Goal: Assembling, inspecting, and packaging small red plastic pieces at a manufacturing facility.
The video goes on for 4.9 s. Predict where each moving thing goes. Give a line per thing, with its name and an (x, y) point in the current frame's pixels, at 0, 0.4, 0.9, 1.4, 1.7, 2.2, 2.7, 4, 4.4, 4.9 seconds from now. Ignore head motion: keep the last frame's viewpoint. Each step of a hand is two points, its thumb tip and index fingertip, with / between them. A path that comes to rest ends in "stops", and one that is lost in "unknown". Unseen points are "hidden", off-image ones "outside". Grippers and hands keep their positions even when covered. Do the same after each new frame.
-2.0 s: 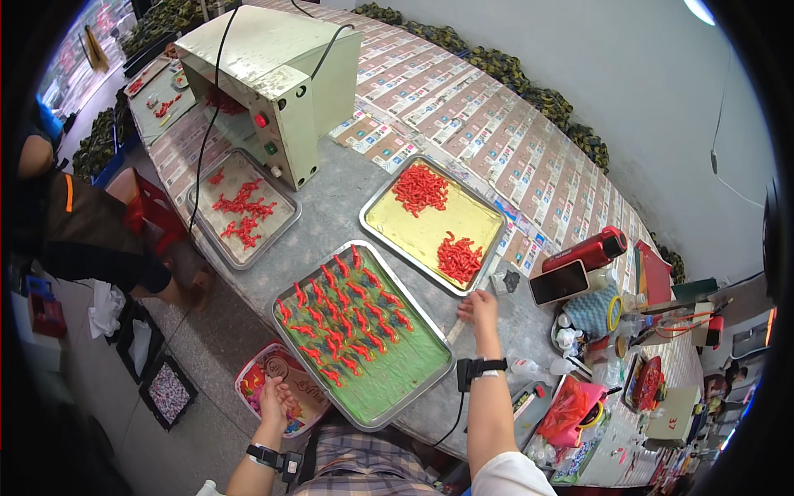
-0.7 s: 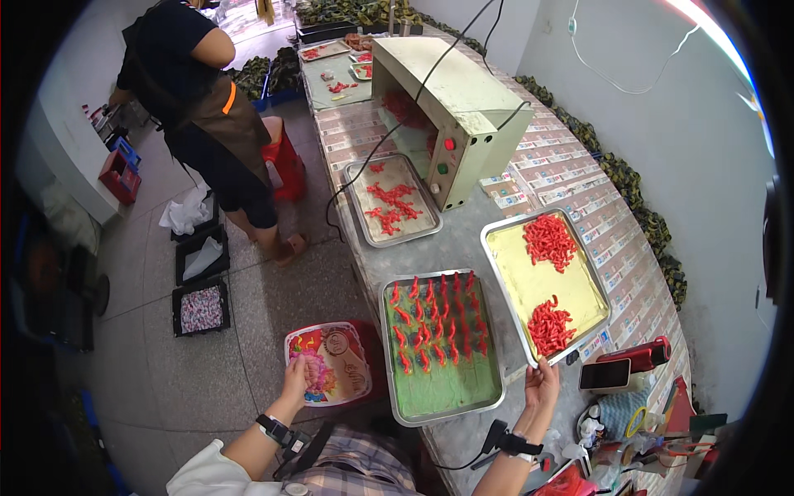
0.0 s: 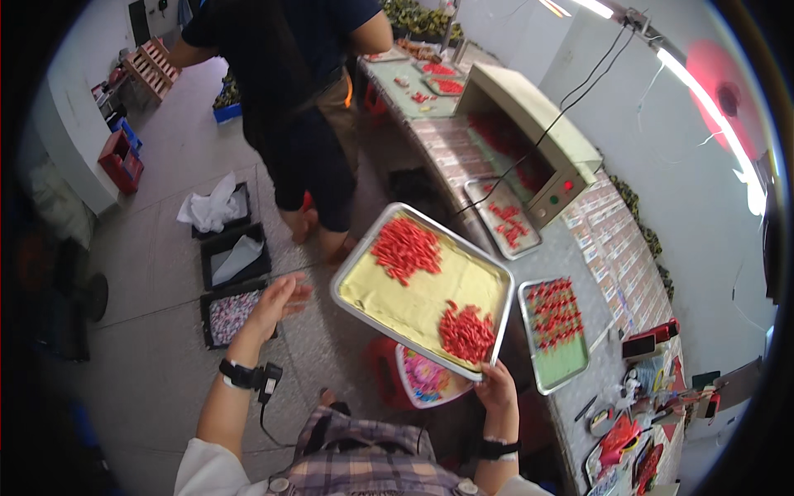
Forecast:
metal tray with yellow liner: (423, 290) (306, 288) (245, 288) (228, 290) (227, 285) (238, 270) (237, 267) (406, 184) (460, 182) (476, 186)
smaller pile of red plastic pieces: (466, 334) (359, 308) (283, 264) (255, 251) (251, 246) (279, 235) (296, 257) (443, 208) (495, 202) (517, 204)
larger pile of red plastic pieces: (406, 249) (267, 271) (211, 309) (201, 308) (203, 303) (204, 290) (195, 269) (384, 157) (438, 162) (454, 168)
left hand: (290, 278)/(302, 276) (211, 280)/(243, 285) (197, 333)/(213, 330) (199, 347)/(206, 337) (195, 344)/(199, 329) (194, 315)/(205, 297) (179, 287)/(199, 273) (374, 148)/(388, 160) (439, 148)/(447, 160) (467, 159)/(471, 170)
right hand: (486, 367)/(480, 355) (396, 330)/(387, 316) (306, 243)/(301, 241) (248, 288)/(230, 275) (241, 282)/(228, 271) (257, 271)/(244, 250) (252, 275)/(258, 244) (424, 188)/(433, 184) (485, 182)/(488, 182) (513, 192)/(517, 190)

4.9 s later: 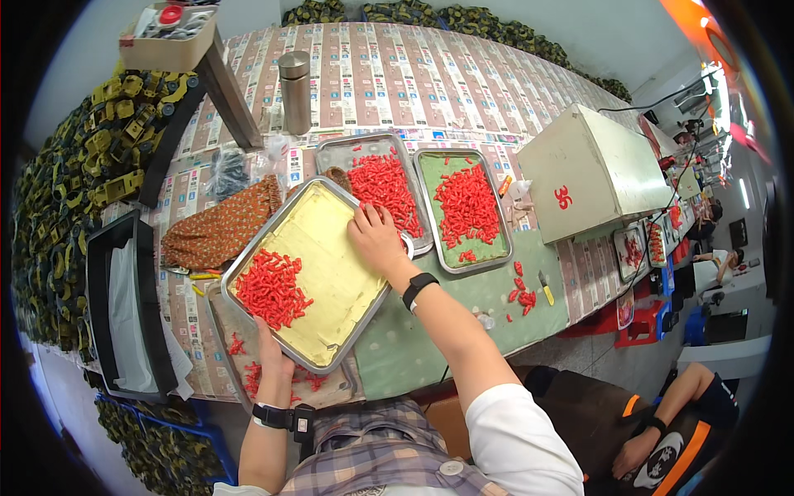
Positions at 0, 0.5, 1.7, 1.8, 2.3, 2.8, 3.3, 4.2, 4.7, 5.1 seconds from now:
metal tray with yellow liner: (315, 273) (318, 256) (310, 270) (308, 270) (310, 273) (303, 274) (334, 287) (544, 246) (551, 221) (533, 194)
smaller pile of red plastic pieces: (382, 226) (383, 211) (380, 200) stops
larger pile of red plastic pieces: (272, 289) (275, 277) (276, 289) (274, 288) (275, 293) (269, 293) (264, 303) (496, 227) (492, 223) (472, 210)
left hand: (256, 314)/(280, 298) (265, 305)/(282, 290) (258, 316)/(276, 303) (257, 316)/(274, 304) (259, 317)/(278, 307) (252, 320)/(270, 307) (244, 327)/(267, 314) (321, 331)/(336, 322) (304, 333)/(318, 326) (296, 341)/(308, 333)
right hand: (358, 234)/(357, 223) (393, 189)/(391, 177) (350, 247)/(353, 214) (360, 231)/(365, 198) (352, 229)/(359, 198) (382, 237)/(382, 232) (423, 279)/(425, 268) (566, 277)/(569, 271) (571, 247)/(570, 256) (550, 238)/(556, 234)

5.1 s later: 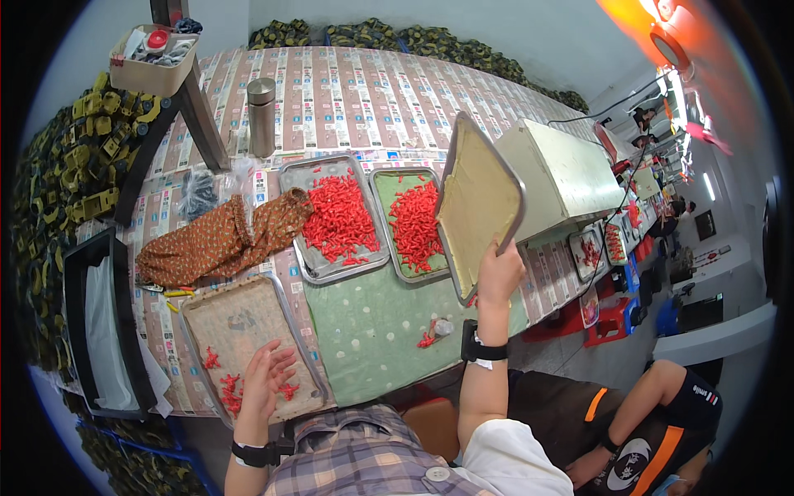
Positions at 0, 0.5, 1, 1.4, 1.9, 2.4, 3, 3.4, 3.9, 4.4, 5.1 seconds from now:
metal tray with yellow liner: (478, 205) (496, 334) outside outside outside outside outside (613, 477) (631, 428) (658, 333) (649, 210)
left hand: (266, 350)/(277, 343) (243, 394)/(257, 385) (296, 491)/(311, 488) outside outside outside outside (599, 490)/(594, 485) (616, 448)/(611, 444) (634, 401)/(629, 394) (597, 322)/(589, 315)
right hand: (495, 242)/(502, 239) (511, 384)/(521, 371) outside outside outside outside outside (621, 476)/(619, 478) (644, 419)/(641, 422) (667, 342)/(664, 339) (641, 222)/(638, 222)

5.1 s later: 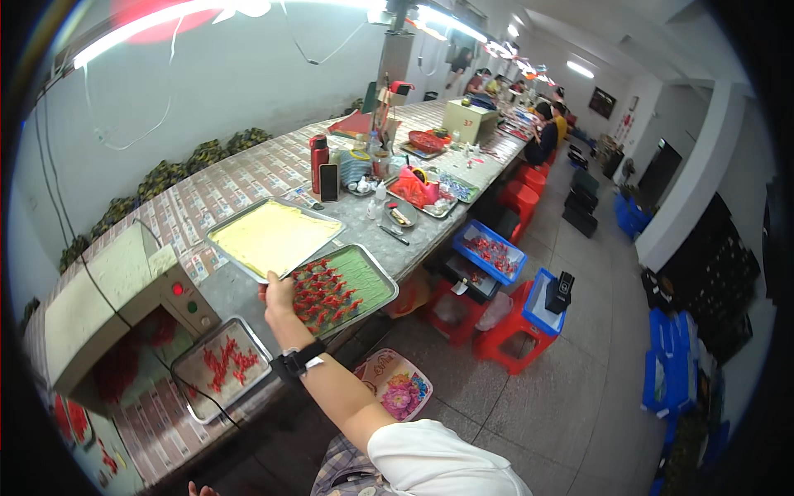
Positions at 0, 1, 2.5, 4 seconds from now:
metal tray with yellow liner: (274, 237) (233, 240) (209, 239) (209, 239)
cream metal heating box: (124, 316) (124, 316) (99, 314) (106, 305)
left hand: (189, 491)/(193, 480) (96, 393)/(105, 394) (53, 361)/(58, 375) (52, 348)/(56, 345)
right hand: (269, 271)/(265, 276) (242, 262)/(245, 263) (174, 225)/(173, 234) (112, 225)/(116, 236)

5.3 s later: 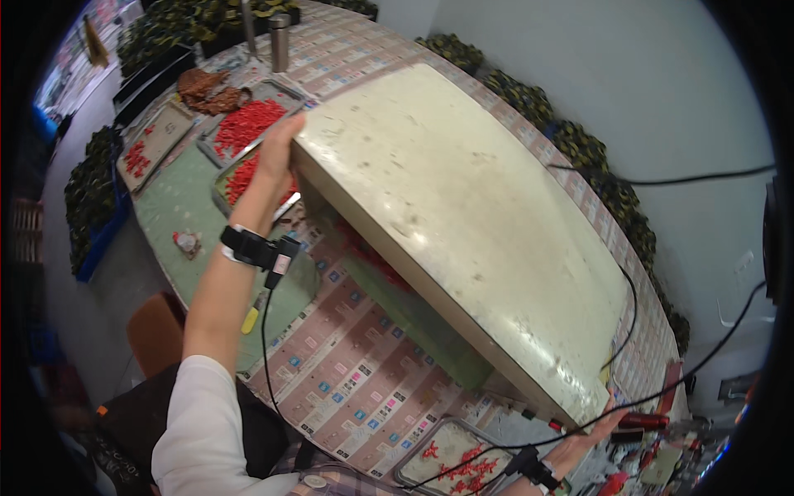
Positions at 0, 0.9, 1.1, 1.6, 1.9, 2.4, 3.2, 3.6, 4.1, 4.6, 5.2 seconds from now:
cream metal heating box: (459, 236) (505, 296) (499, 403) stops
bunch of red plastic figures: (468, 471) (468, 471) (468, 471) (468, 471) (468, 471) (466, 456) (452, 459) (450, 459) (468, 466) (468, 465) (461, 469)
left hand: (301, 117)/(314, 117) (233, 110)/(244, 112) (278, 227)/(292, 222) (392, 439)/(390, 430) (448, 487)/(454, 477) (448, 479)/(461, 473) (431, 485)/(437, 481) (427, 482)/(432, 478) stops
right hand: (625, 407)/(608, 385) (611, 441)/(605, 420) outside/(586, 493) (482, 486)/(492, 481) (466, 477)/(478, 474) (468, 476)/(478, 469) (462, 470)/(470, 463) (459, 472)/(467, 464) (446, 479)/(446, 471) (448, 476)/(450, 468) (471, 456)/(472, 449)

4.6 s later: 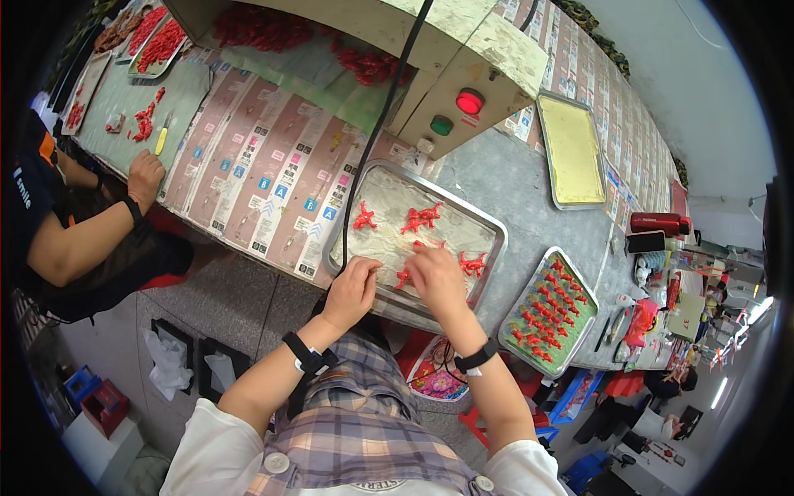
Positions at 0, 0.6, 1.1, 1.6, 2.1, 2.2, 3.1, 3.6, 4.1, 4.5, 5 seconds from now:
metal tray with beige liner: (417, 243) (417, 243) (417, 243) (403, 233) (511, 347) (531, 389) outside (593, 492) (620, 468) (635, 445) (642, 434)
bunch of red plastic figures: (434, 250) (426, 258) (451, 269) (416, 249) (511, 378) (530, 418) outside outside (619, 472) (634, 448) (641, 438)
left hand: (373, 277)/(377, 265) (374, 277)/(377, 266) (353, 273)/(359, 256) (319, 243)/(309, 216) (348, 223)/(337, 199) (358, 239)/(344, 213) (473, 437)/(469, 433) (506, 468)/(501, 464) (576, 460)/(576, 456) (608, 445)/(609, 441) (600, 455)/(600, 452)
right hand: (412, 272)/(409, 256) (433, 234)/(430, 221) (382, 247)/(389, 226) (458, 265)/(453, 276) (524, 396)/(514, 388) (531, 436)/(525, 427) outside outside (612, 474)/(611, 475) (627, 451)/(626, 451) (635, 440)/(635, 440)

